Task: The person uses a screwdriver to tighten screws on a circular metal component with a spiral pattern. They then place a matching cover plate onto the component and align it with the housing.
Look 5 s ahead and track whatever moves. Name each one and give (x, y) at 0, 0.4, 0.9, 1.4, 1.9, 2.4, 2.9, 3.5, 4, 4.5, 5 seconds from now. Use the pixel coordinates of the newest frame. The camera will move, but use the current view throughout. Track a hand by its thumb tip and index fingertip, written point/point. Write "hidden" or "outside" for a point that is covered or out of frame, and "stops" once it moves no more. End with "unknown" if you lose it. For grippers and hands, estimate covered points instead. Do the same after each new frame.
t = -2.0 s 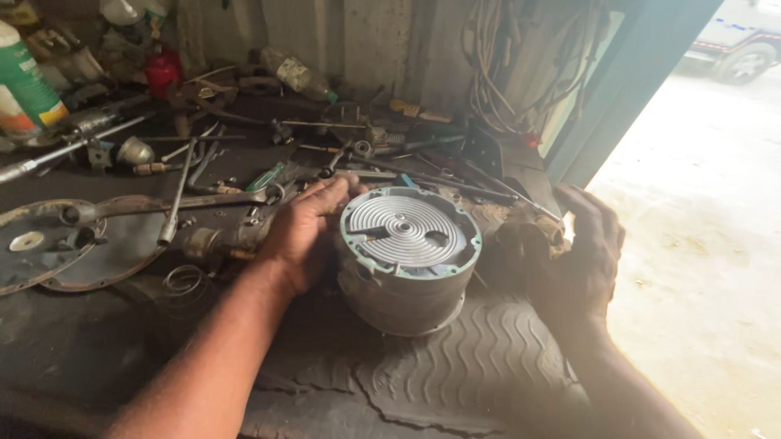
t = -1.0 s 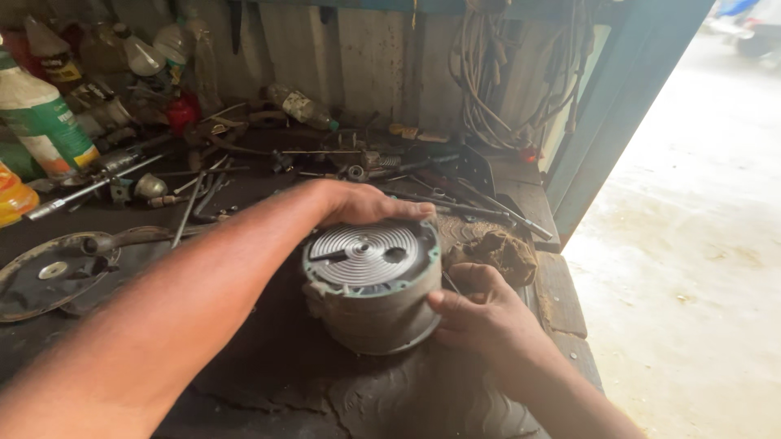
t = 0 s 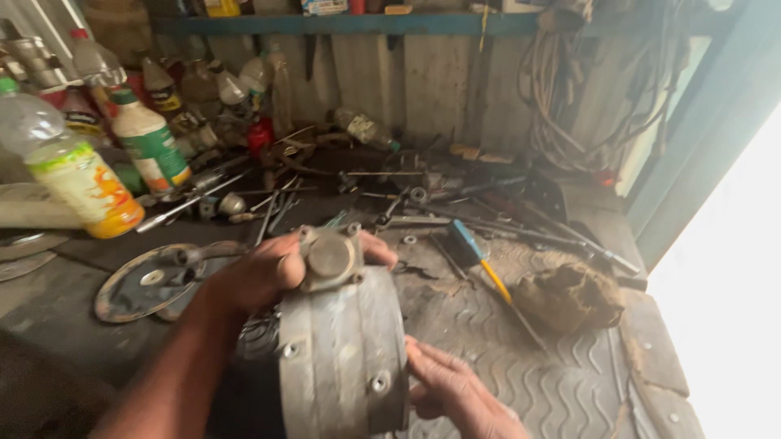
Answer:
round metal housing with spiral face: (342, 348) (339, 328) (333, 334) (326, 324) (316, 323) (327, 315) (322, 319) (324, 318) (326, 322) (328, 322) (337, 324)
long bolt with washer: (449, 259) (449, 259) (432, 239) (452, 230) (425, 244) (429, 241) (425, 245) (418, 246) (417, 251) (407, 252) (400, 258)
left hand: (290, 269)/(382, 262) (279, 258)/(374, 264) (255, 242)/(356, 265) (266, 234)/(362, 252) (261, 234)/(359, 245) (278, 223)/(369, 245) (268, 223)/(366, 241) (272, 222)/(374, 246) (272, 229)/(367, 247) (275, 223)/(368, 246) (280, 226)/(369, 242)
right hand: (413, 398)/(396, 348) (474, 327)/(469, 310) (445, 251)/(446, 245) (453, 227)/(445, 224) (442, 238)/(456, 211) (444, 237)/(454, 221) (435, 243)/(448, 230) (429, 243)/(441, 243) (436, 241)/(435, 259) (450, 233)/(442, 234) (422, 252)/(417, 257)

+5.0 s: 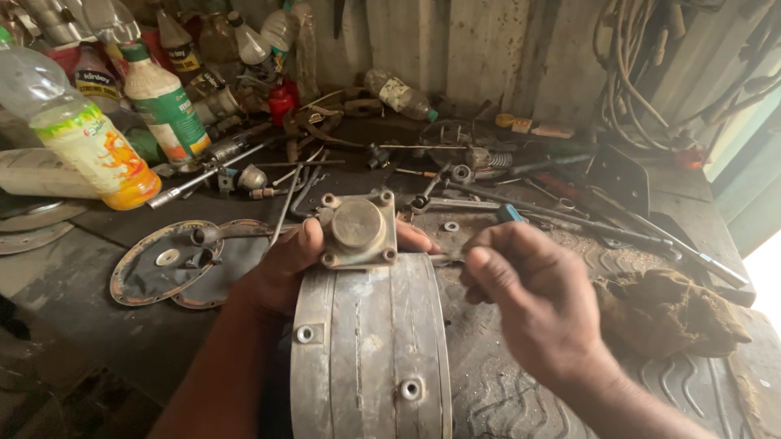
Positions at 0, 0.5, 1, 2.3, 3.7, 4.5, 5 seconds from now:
round metal housing with spiral face: (370, 339) (399, 343) (441, 356) (482, 325) (498, 330) stops
dirty brown rag: (671, 315) (671, 315) (671, 315) (671, 315) (671, 315) (671, 315) (676, 286)
left hand: (303, 223)/(413, 239) (349, 230)/(417, 236) (405, 229)/(455, 236) (455, 213)/(459, 243) (357, 152)/(375, 167) (412, 226)/(409, 211) (429, 232)/(427, 217)
right hand: (478, 254)/(469, 259) (459, 252)/(450, 271) (511, 273)/(473, 258) (524, 236)/(505, 225) (582, 236)/(573, 219) (631, 207)/(634, 192) (612, 245)/(623, 213)

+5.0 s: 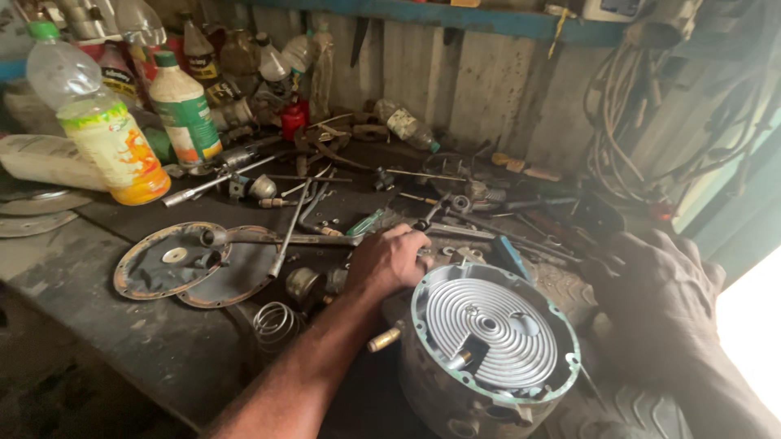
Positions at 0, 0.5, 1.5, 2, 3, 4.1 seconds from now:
gray diaphragm disc with green and rusty rim: (232, 267) (232, 267) (232, 267) (247, 240) (297, 237) (297, 237)
thin metal rod: (427, 176) (427, 176) (427, 176) (427, 176) (427, 176) (450, 154)
left hand: (428, 257)/(426, 244) (420, 243)/(417, 231) (234, 317)/(238, 266) (226, 235)/(218, 232) (438, 183)/(425, 186) (435, 154)/(432, 147)
right hand: (592, 281)/(602, 253) (580, 294)/(579, 279) (582, 273)/(578, 265) (586, 275)/(581, 278) (600, 266)/(592, 252) (589, 268)/(590, 255)

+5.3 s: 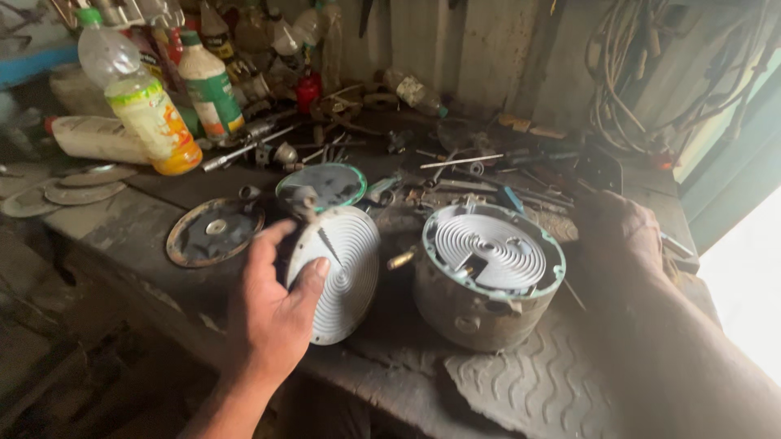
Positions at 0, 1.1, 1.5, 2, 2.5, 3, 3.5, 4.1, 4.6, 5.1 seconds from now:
dirty brown rag: hidden outside (670, 415) (651, 320) (735, 363) outside outside outside outside outside
round grooved metal cover plate: (334, 274) (694, 408) (674, 387) (666, 428) (681, 430) outside (676, 341) (678, 405) outside (735, 400)
small dark elbow fitting: (304, 201) (627, 312) (604, 312) (615, 316) (625, 319) (721, 303) outside hidden hidden hidden
left hand: (319, 262)/(291, 228) (670, 421)/(616, 309) outside/(585, 337) outside/(595, 350) outside/(609, 355) outside/(725, 394) (648, 333)/(654, 331) (681, 432)/(694, 411) outside (661, 353)/(665, 352)
right hand: (587, 250)/(588, 224) outside/(762, 323) (653, 398)/(640, 372) (649, 344)/(623, 322) (691, 388)/(731, 364) outside outside outside/(780, 420) outside/(772, 393) outside

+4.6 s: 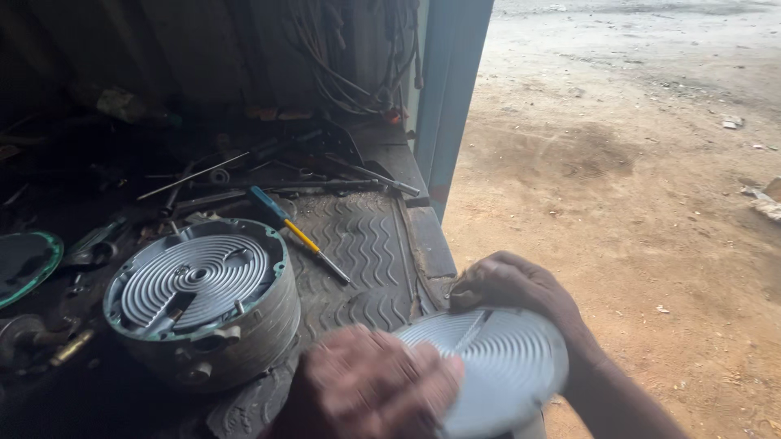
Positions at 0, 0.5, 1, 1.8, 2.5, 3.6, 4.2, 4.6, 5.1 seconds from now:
dirty brown rag: (476, 290) (547, 279) (497, 280) (546, 306) (505, 310) (304, 232) stops
round grooved metal cover plate: (476, 370) (437, 304) (451, 360) (449, 293) (410, 293) (396, 299) (398, 314) (389, 315) (388, 307)
small dark elbow fitting: hidden hidden hidden hidden hidden (486, 282) (492, 309) (491, 318) (485, 302)
left hand: (478, 354)/(488, 339) (375, 296)/(386, 289) (386, 332)/(376, 286) (383, 282)/(381, 303) (355, 272)/(333, 276) (344, 301)/(356, 306) (341, 286)/(350, 321) (318, 295)/(341, 307) (329, 299)/(339, 309)
right hand: (487, 263)/(471, 277) (569, 257)/(542, 248) (526, 257)/(500, 270) (566, 256)/(547, 255) (514, 272)/(509, 274) (520, 251)/(479, 293) (497, 322)/(485, 280) (486, 337)/(484, 302) (497, 303)/(465, 311)

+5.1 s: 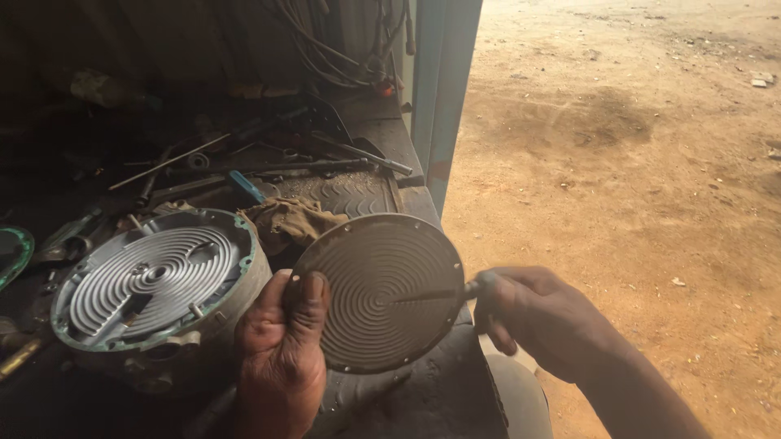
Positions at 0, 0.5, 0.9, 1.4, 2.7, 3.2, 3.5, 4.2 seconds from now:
round grooved metal cover plate: (378, 295) (373, 288) (361, 286) (363, 286) (367, 291) (361, 287) stops
small dark elbow fitting: (484, 287) (475, 266) (476, 264) (472, 270) (478, 281) (479, 270) stops
left hand: (314, 290)/(326, 300) (313, 272)/(325, 303) (290, 275)/(309, 299) (293, 272)/(300, 314) (303, 278)/(316, 305) (300, 279)/(310, 309) (300, 284)/(314, 303) (299, 280)/(308, 318)
right hand: (496, 288)/(464, 296) (505, 244)/(460, 286) (475, 306)/(463, 243) (466, 293)/(463, 259) (482, 280)/(463, 276) (502, 275)/(476, 245) (487, 280)/(461, 258) (491, 273)/(461, 247)

